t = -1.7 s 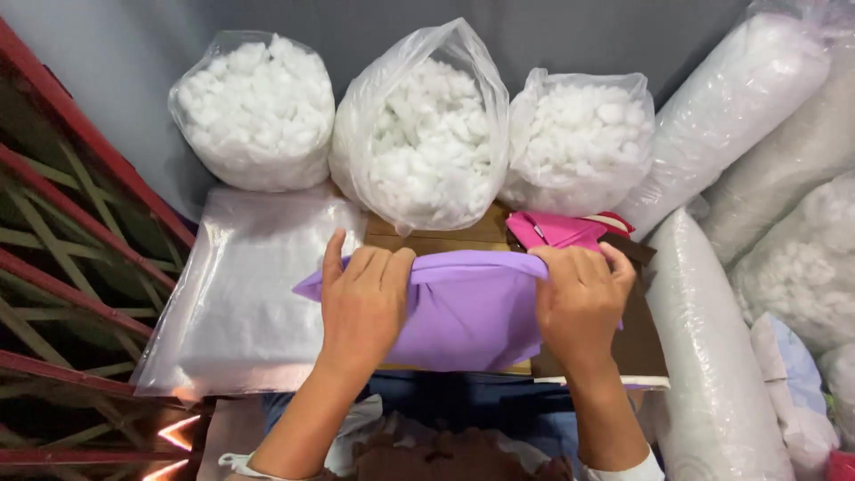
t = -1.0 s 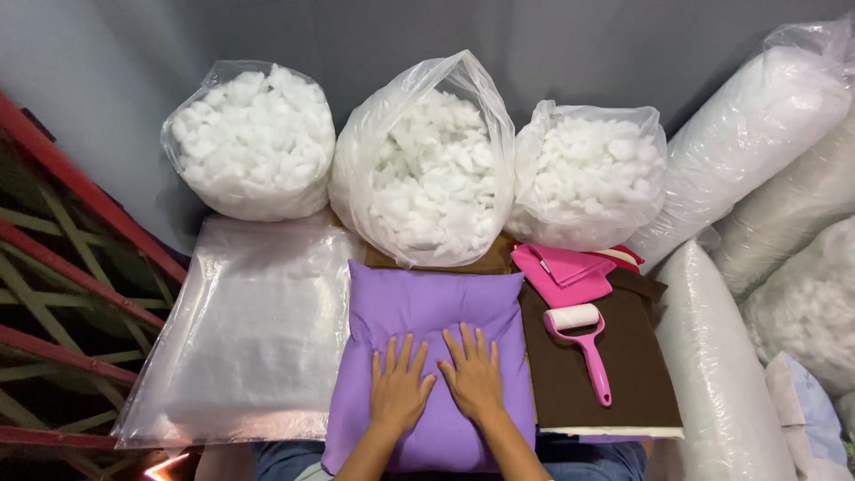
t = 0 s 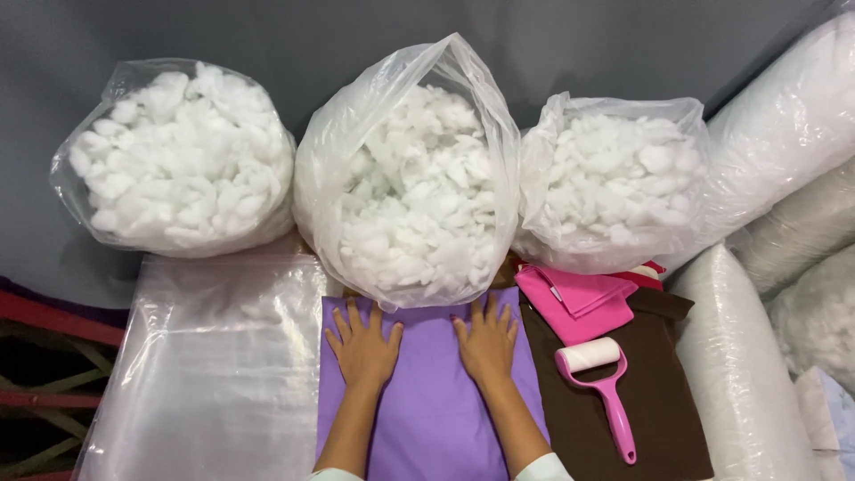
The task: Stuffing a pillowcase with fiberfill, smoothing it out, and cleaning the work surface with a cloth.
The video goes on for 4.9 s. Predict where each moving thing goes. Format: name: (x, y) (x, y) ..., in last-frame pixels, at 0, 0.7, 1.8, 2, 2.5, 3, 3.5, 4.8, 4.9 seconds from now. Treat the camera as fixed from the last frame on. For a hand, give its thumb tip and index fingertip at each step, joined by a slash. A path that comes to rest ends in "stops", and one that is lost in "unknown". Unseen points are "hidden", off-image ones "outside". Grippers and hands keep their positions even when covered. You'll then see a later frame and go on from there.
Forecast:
purple pillow: (430, 394) (435, 422) (434, 394) (431, 387) (422, 401) (426, 395) (425, 397) (426, 384) (433, 384)
left hand: (401, 327)/(378, 305) (397, 395)/(373, 366) (424, 425)/(410, 394) (431, 403)/(419, 386) outside/(430, 471) (430, 477)/(422, 469) (426, 447)/(421, 416) (356, 442)/(349, 419) (334, 459)/(335, 441)
right hand: (455, 321)/(474, 299) (471, 383)/(488, 353) (460, 417)/(467, 387) (451, 396)/(454, 380) outside/(444, 470) outside/(448, 475) (450, 441)/(449, 409) (385, 451)/(381, 412) (352, 465)/(336, 442)

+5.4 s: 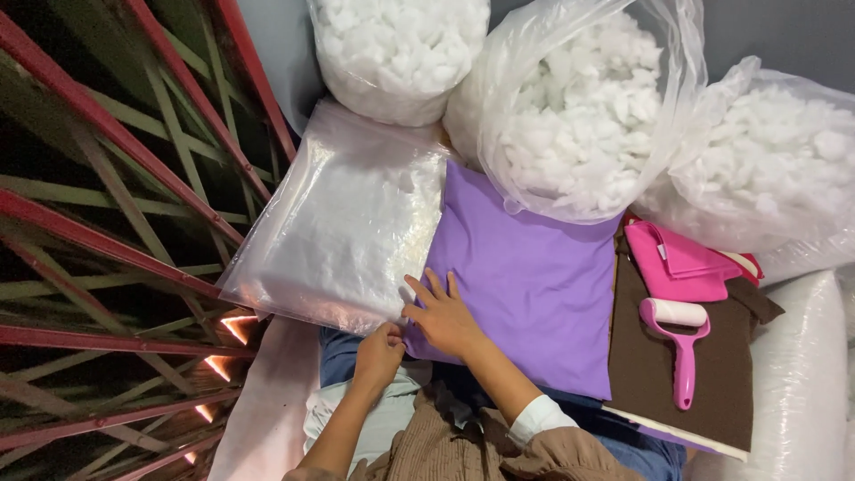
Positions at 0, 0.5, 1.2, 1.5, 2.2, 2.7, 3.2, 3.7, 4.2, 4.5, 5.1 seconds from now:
purple pillow: (518, 283) (513, 283) (512, 288) (512, 290) (511, 291) (512, 292) (526, 317) (524, 299) (504, 303) (476, 291) (485, 299)
left hand: (404, 349)/(401, 338) (404, 345)/(401, 337) (401, 343)/(403, 339) (398, 344)/(394, 342) (389, 342)/(388, 343) (478, 308)/(476, 277) (445, 310)/(433, 286) (527, 344)/(525, 317) (498, 323)/(511, 296) (463, 302)/(476, 296) (422, 299)/(429, 289)
right hand: (416, 320)/(410, 313) (412, 316)/(414, 315) (414, 317)/(414, 317) (415, 316)/(415, 316) (417, 311)/(419, 312) (540, 285)/(547, 259) (556, 362)/(584, 342) (536, 344)/(543, 318) (556, 358)/(559, 308) (505, 336)/(515, 308) (518, 347)/(538, 323)

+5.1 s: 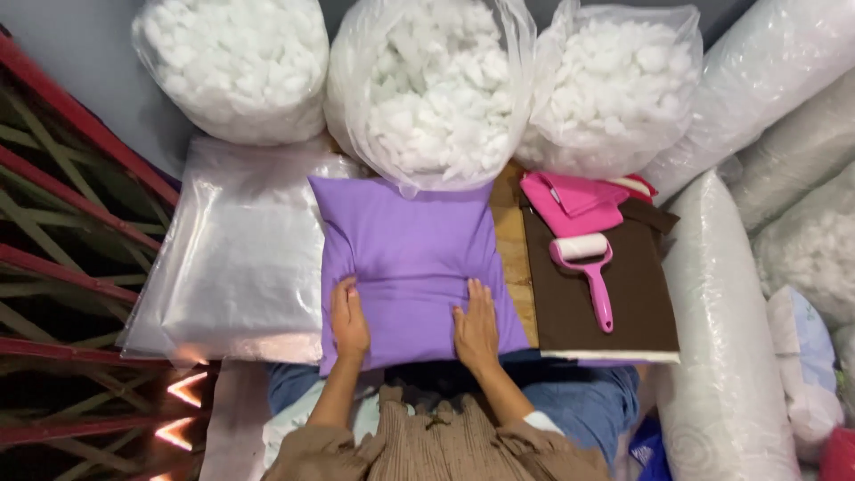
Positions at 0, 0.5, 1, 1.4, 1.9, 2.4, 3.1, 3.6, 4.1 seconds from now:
purple pillow: (414, 274) (423, 272) (446, 282) (454, 273) (447, 273) (461, 275) (453, 269) (446, 270) (453, 290)
left hand: (352, 291)/(358, 280) (421, 306)/(408, 278) (431, 274)/(429, 254) (452, 241)/(449, 222) (424, 214)/(406, 201) (405, 222)/(396, 215) (365, 329)/(383, 327) (436, 290)/(426, 261) (438, 256)/(421, 235)
right hand: (457, 309)/(470, 281) (450, 316)/(456, 289) (446, 287)/(443, 266) (452, 250)/(452, 225) (475, 209)/(487, 195) (521, 230)/(530, 214) (510, 347)/(500, 323) (454, 291)/(464, 260) (477, 259)/(491, 237)

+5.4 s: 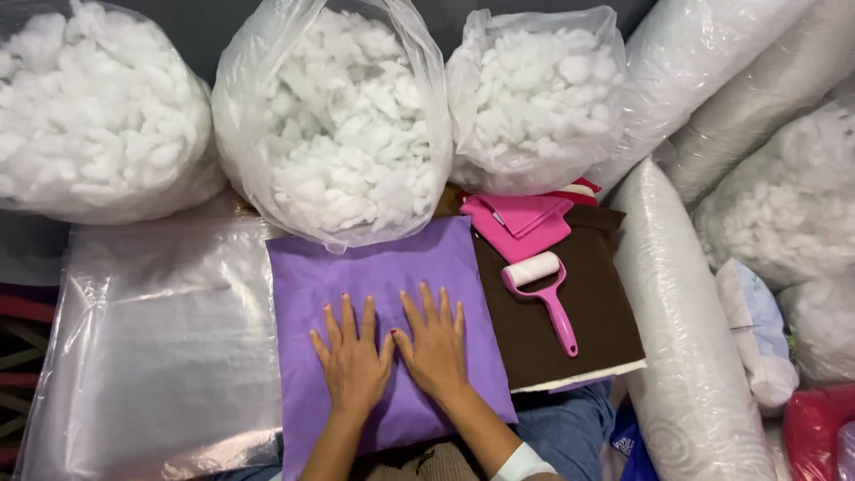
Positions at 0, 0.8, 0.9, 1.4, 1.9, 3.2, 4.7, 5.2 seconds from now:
purple pillow: (387, 341) (398, 354) (408, 354) (396, 349) (385, 332) (380, 308) stops
folded pink cloth: (518, 223) (518, 223) (518, 223) (518, 223) (518, 223) (520, 200) (189, 379) (204, 364)
left hand: (392, 338)/(367, 301) (320, 344)/(314, 343) (322, 348)/(304, 324) (394, 338)/(376, 304) (366, 283)/(340, 262) (515, 214)/(528, 180) (224, 300)/(197, 276) (215, 266)/(218, 267)
right hand: (394, 333)/(405, 293) (462, 338)/(457, 308) (471, 339)/(466, 308) (402, 331)/(408, 294) (397, 276)/(407, 249) (536, 207)/(543, 203) (233, 303)/(214, 283) (225, 261)/(223, 263)

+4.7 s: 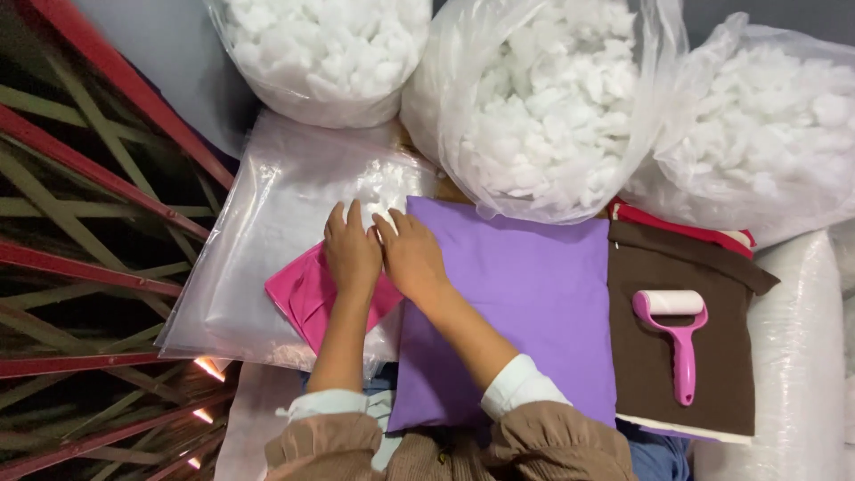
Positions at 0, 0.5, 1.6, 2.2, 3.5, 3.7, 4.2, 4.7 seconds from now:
purple pillow: (514, 314) (514, 314) (493, 324) (627, 391) (690, 320) stops
folded pink cloth: (327, 294) (334, 283) (322, 286) (322, 286) (331, 295) (337, 290) (343, 326) (343, 324)
clear plastic bag: (294, 240) (294, 240) (294, 240) (294, 240) (308, 253) (312, 247) (343, 261) (337, 261)
left hand: (371, 233)/(356, 203) (366, 198)/(367, 200) (463, 300)/(441, 270) (592, 376)/(596, 367) (362, 279)/(332, 256) (359, 277)/(331, 254) (381, 312)/(365, 286) (339, 287)/(322, 273)
right hand: (383, 241)/(374, 216) (380, 197)/(376, 199) (543, 311)/(570, 290) (750, 430)/(762, 407) (393, 266)/(388, 236) (375, 254)/(372, 225) (400, 315)/(427, 314) (353, 339)/(358, 282)

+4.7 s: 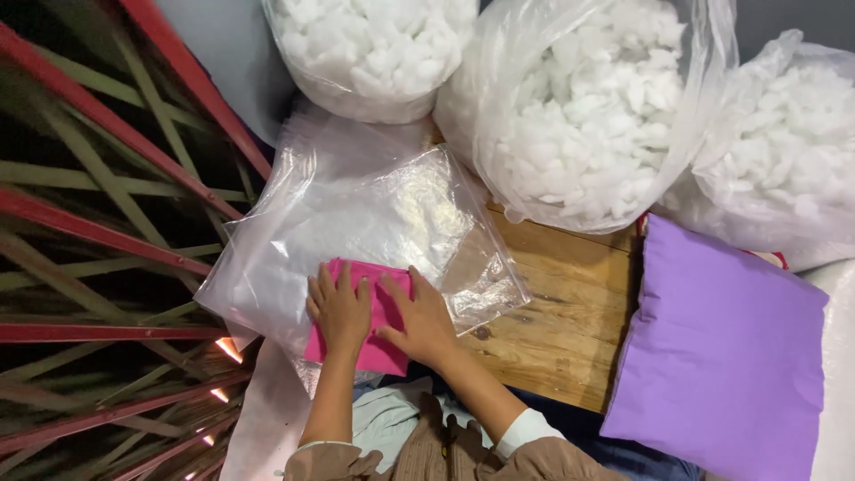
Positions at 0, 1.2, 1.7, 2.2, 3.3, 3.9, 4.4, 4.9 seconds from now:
folded pink cloth: (362, 317) (406, 309) (406, 309) (406, 309) (480, 286) (472, 296) (481, 309) (509, 313)
clear plastic bag: (363, 254) (356, 236) (364, 247) (379, 272) (517, 307) (516, 291) (511, 291) (497, 297)
left hand: (364, 279)/(348, 264) (358, 199)/(339, 181) (340, 233)/(319, 225) (307, 328)/(289, 329) (456, 308)/(441, 275) (443, 299)/(435, 270) (440, 296)/(431, 269) (450, 314)/(434, 283)
right hand: (375, 332)/(384, 275) (427, 207)/(448, 182) (446, 232)/(453, 204) (471, 303)/(470, 266) (502, 324)/(523, 290) (466, 305)/(467, 281) (492, 319)/(481, 304) (519, 349)/(514, 326)

